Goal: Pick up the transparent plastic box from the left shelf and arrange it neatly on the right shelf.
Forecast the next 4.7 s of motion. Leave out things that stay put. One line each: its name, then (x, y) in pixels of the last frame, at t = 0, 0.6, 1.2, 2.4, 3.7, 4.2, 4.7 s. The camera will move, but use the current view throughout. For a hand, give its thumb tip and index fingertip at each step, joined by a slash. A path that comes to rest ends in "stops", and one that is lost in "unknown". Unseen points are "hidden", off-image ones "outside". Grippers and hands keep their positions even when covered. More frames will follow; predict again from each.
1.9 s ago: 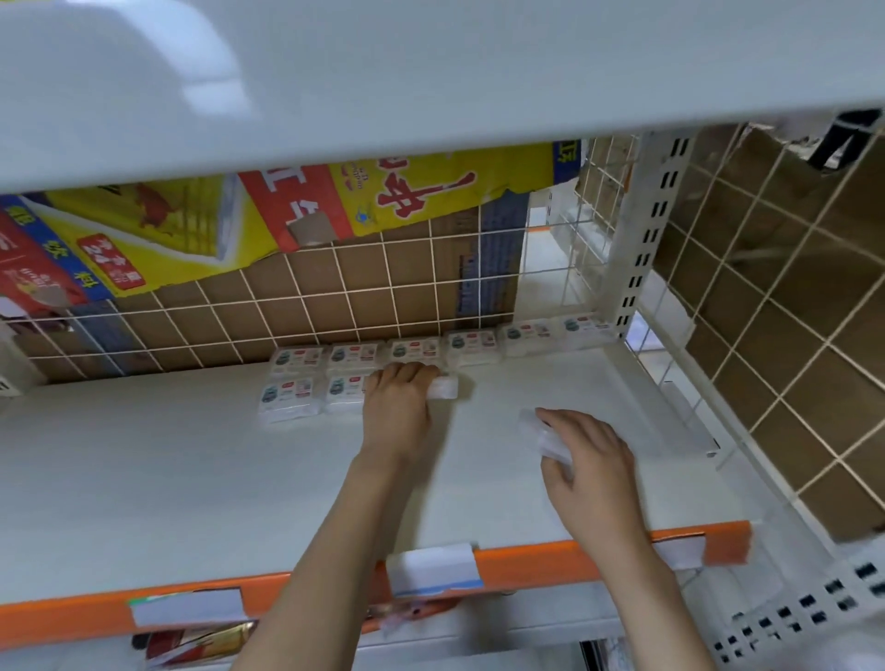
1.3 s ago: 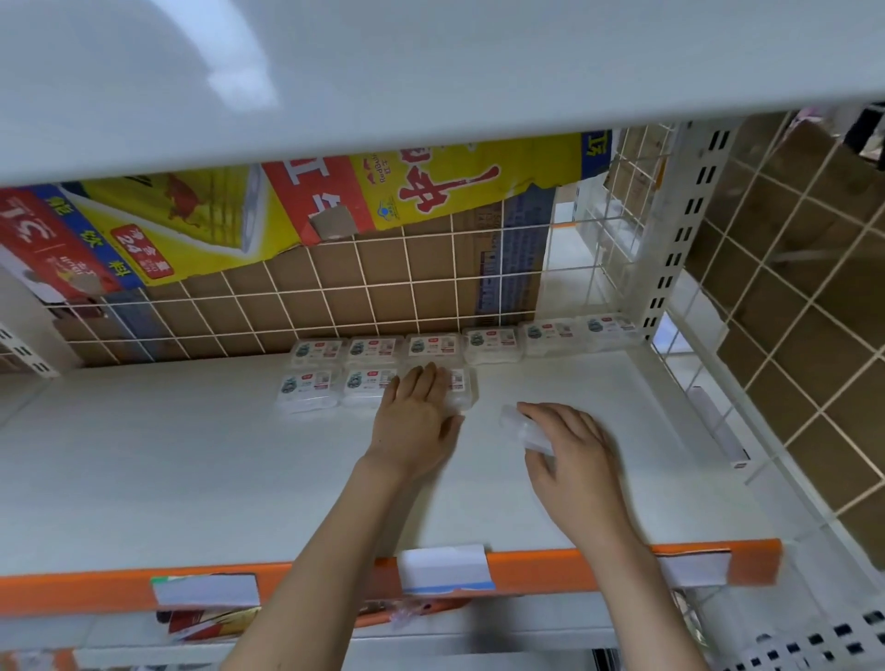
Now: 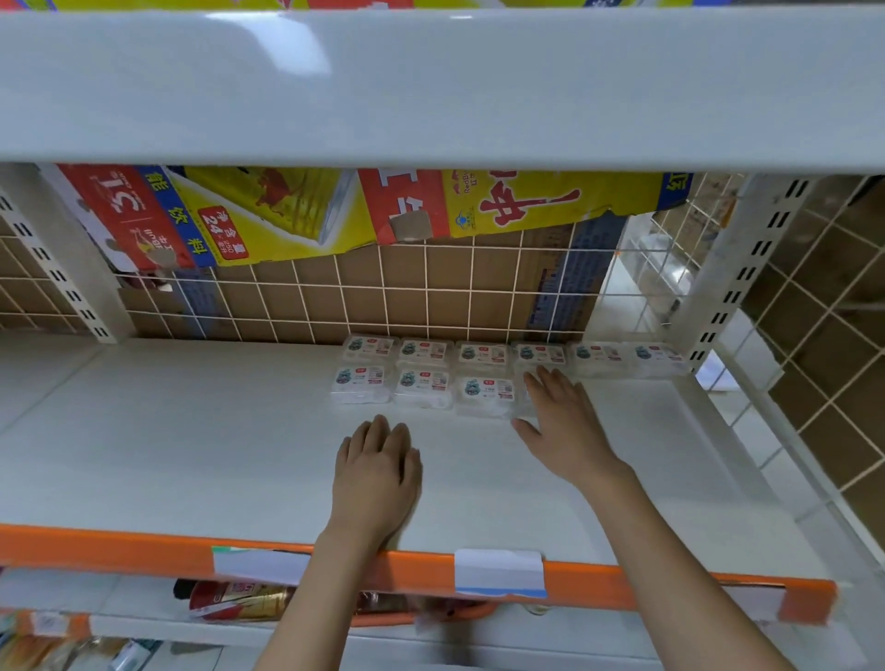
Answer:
left hand: (408, 455)/(401, 453) (231, 463)/(244, 466) (117, 447)/(140, 449) outside outside outside outside
right hand: (514, 410)/(526, 365) (329, 457)/(344, 424) (255, 437)/(272, 408) outside/(26, 390) outside outside outside

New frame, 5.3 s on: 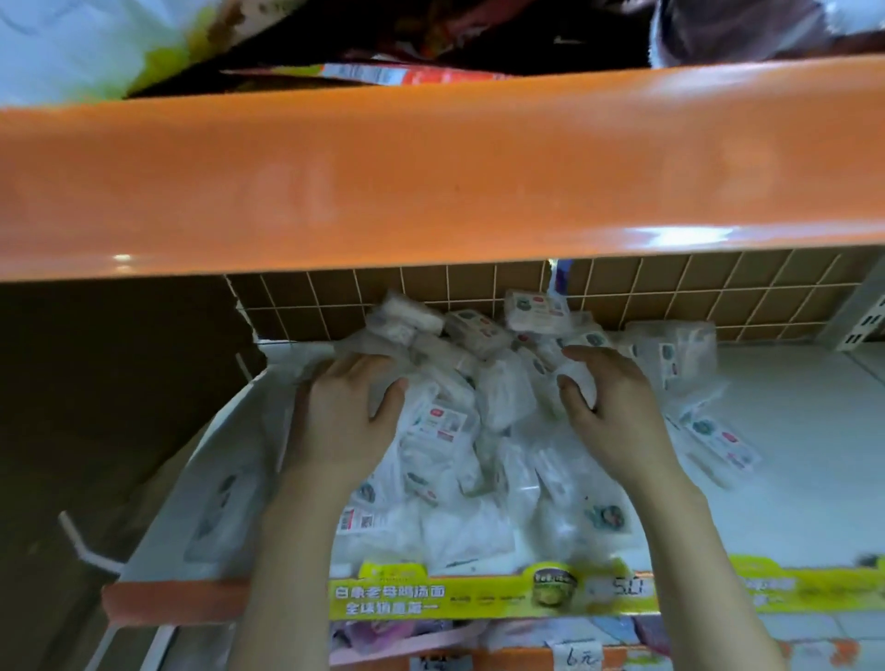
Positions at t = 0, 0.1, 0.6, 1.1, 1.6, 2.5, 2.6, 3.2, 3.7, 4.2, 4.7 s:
transparent plastic box: (538, 313) (538, 313) (529, 311) (543, 304) (578, 354) (576, 373) (570, 374) (570, 427) (782, 427) outside outside
transparent plastic box: (412, 313) (412, 313) (412, 313) (412, 313) (425, 321) (424, 308) (426, 318) (473, 422) (679, 418) (835, 438) (772, 409)
left hand: (399, 378)/(391, 371) (411, 378)/(404, 373) (405, 400)/(394, 394) (460, 351)/(451, 320) (431, 335)/(430, 299) (419, 315)/(431, 280) (417, 333)/(429, 298) (464, 451)/(459, 408) (702, 440)/(659, 401) (846, 442)/(815, 400) (789, 428)/(766, 358)
right hand: (565, 378)/(565, 351) (563, 368)/(564, 342) (521, 342)/(527, 297) (552, 317)/(547, 277) (599, 395)/(583, 340) (592, 411)/(580, 351) (586, 410)/(575, 348) (599, 469)/(571, 395) (813, 466)/(791, 394) outside outside

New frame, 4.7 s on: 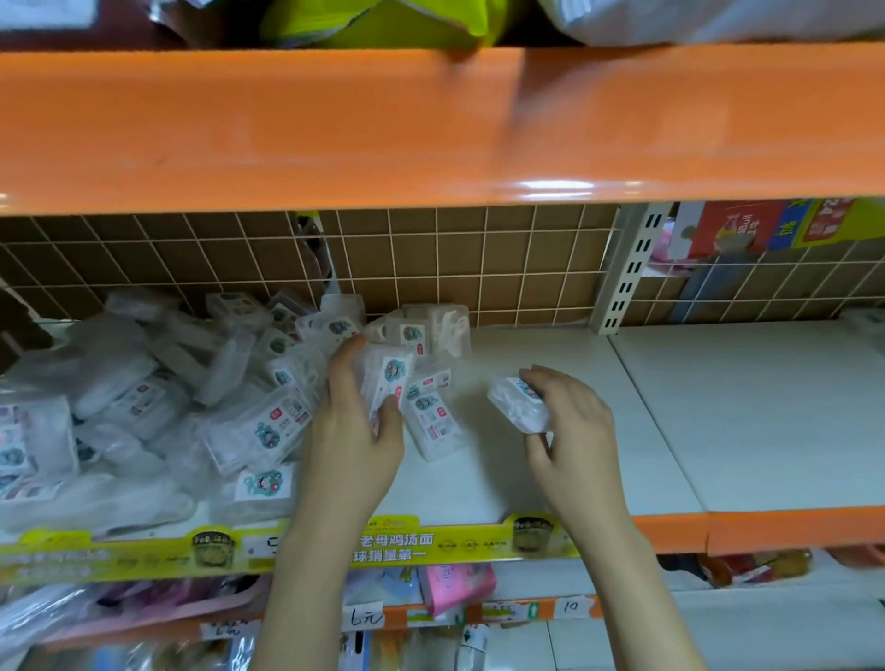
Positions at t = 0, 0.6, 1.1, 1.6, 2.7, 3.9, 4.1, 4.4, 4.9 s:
transparent plastic box: (520, 404) (741, 402) (760, 401) (830, 383) outside outside outside outside outside
transparent plastic box: (386, 380) (679, 416) (680, 408) (750, 378) outside outside outside outside outside
left hand: (392, 397)/(369, 333) (674, 427)/(659, 387) (668, 408)/(664, 363) (748, 391)/(715, 333) outside/(843, 348) outside outside outside outside
right hand: (542, 432)/(523, 375) (753, 422)/(735, 377) (765, 420)/(754, 375) (854, 405)/(827, 357) outside outside outside outside outside

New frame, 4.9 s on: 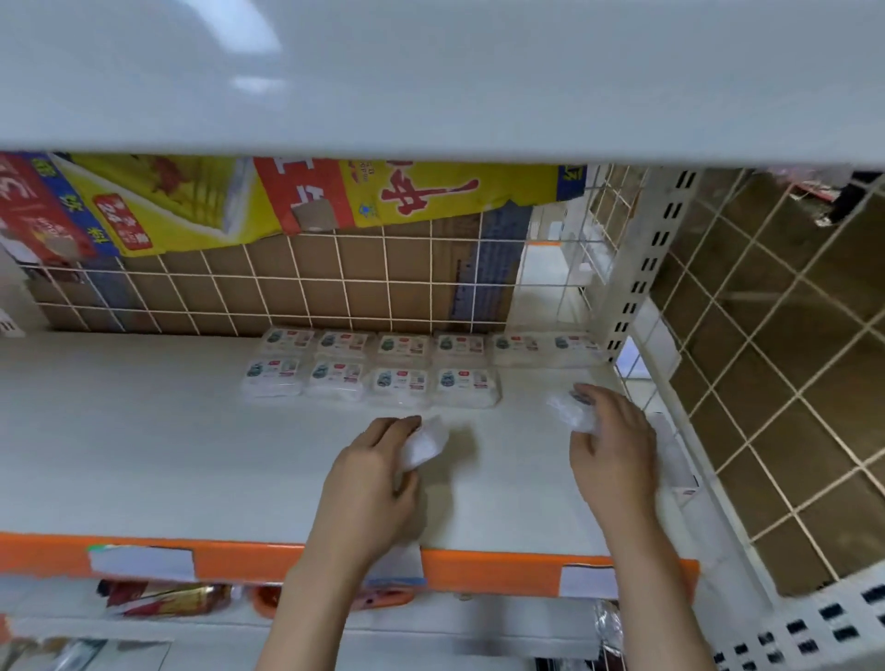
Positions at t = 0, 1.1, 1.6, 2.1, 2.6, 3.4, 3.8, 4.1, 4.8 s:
transparent plastic box: (574, 411) (587, 380) stops
transparent plastic box: (422, 444) (465, 419) (528, 376) stops
left hand: (404, 473)/(417, 418) (449, 445)/(463, 398) (524, 395)/(545, 353) (536, 399)/(538, 347) (521, 390)/(531, 348) (398, 462)/(399, 456) (129, 485)/(149, 481) (78, 486)/(107, 479) (5, 459)/(35, 455)
right hand: (589, 437)/(578, 392) (594, 429)/(605, 383) (599, 453)/(598, 452) (602, 449)/(601, 449) (601, 449)/(602, 449) (489, 452)/(497, 437) (240, 474)/(262, 449) (198, 474)/(227, 437) (127, 446)/(151, 408)

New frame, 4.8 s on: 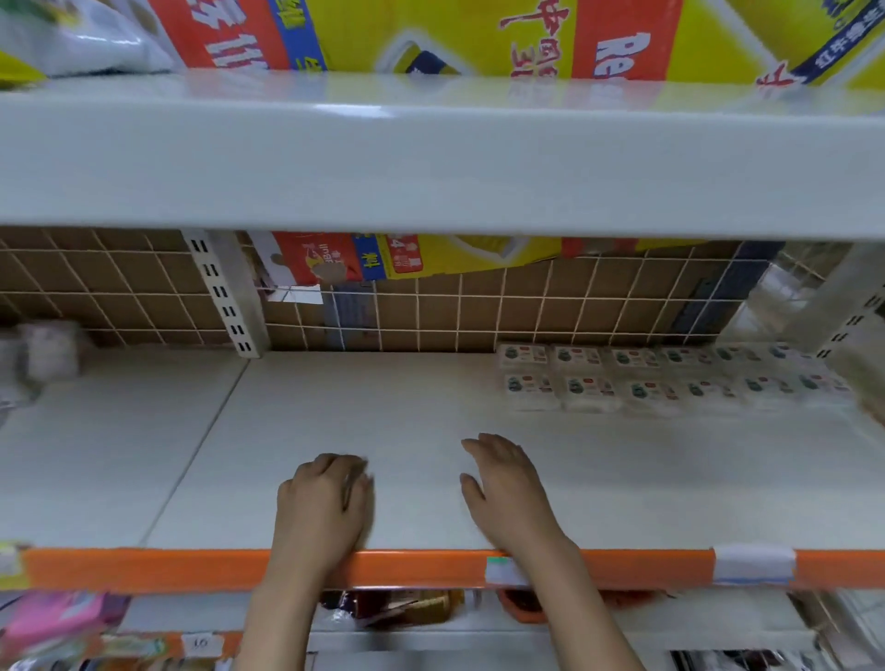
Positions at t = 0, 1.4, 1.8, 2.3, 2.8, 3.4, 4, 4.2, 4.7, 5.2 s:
transparent plastic box: hidden outside outside outside outside outside outside outside outside (3, 450)
left hand: (362, 480)/(361, 475) (18, 458)/(49, 442) outside outside outside outside outside outside outside outside
right hand: (464, 464)/(461, 426) (128, 455)/(148, 427) outside outside/(1, 458) outside outside outside outside outside outside/(3, 448)

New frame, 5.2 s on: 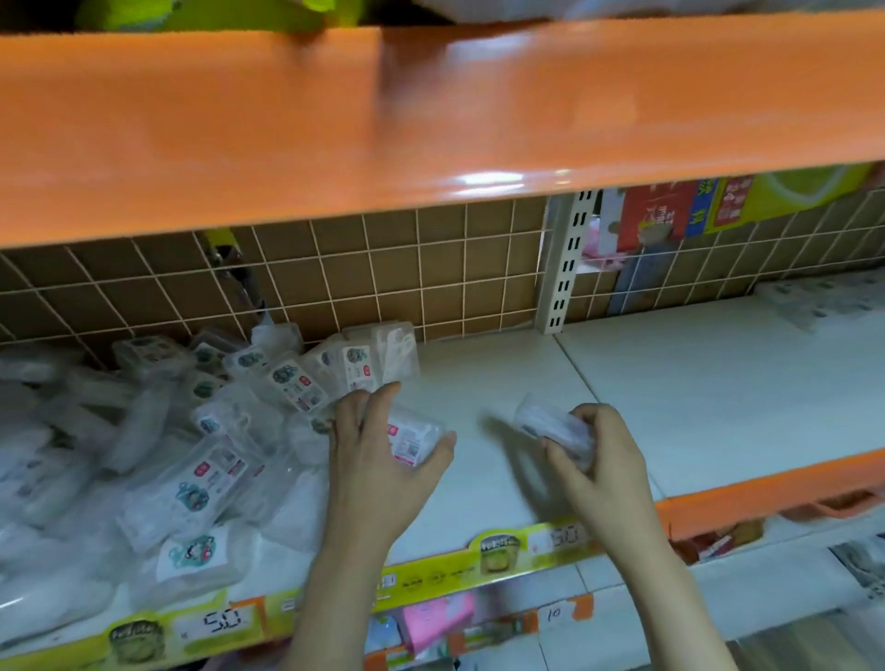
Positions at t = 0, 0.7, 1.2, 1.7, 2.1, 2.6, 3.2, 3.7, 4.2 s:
transparent plastic box: (555, 429) (748, 395) (753, 389) outside outside outside outside outside outside
transparent plastic box: (405, 437) (582, 441) (579, 427) (687, 401) (799, 395) (778, 391) (881, 348) (873, 340) (868, 341)
left hand: (450, 436)/(399, 383) (642, 460)/(556, 374) (661, 444)/(564, 379) (735, 415)/(678, 368) (863, 395)/(786, 355) (860, 388)/(751, 362) outside/(879, 322) outside/(859, 324) (824, 364)/(776, 374)
right hand: (546, 442)/(566, 425) (730, 414)/(746, 390) (728, 409)/(750, 361) (853, 406)/(878, 348) outside outside/(883, 341) outside outside outside

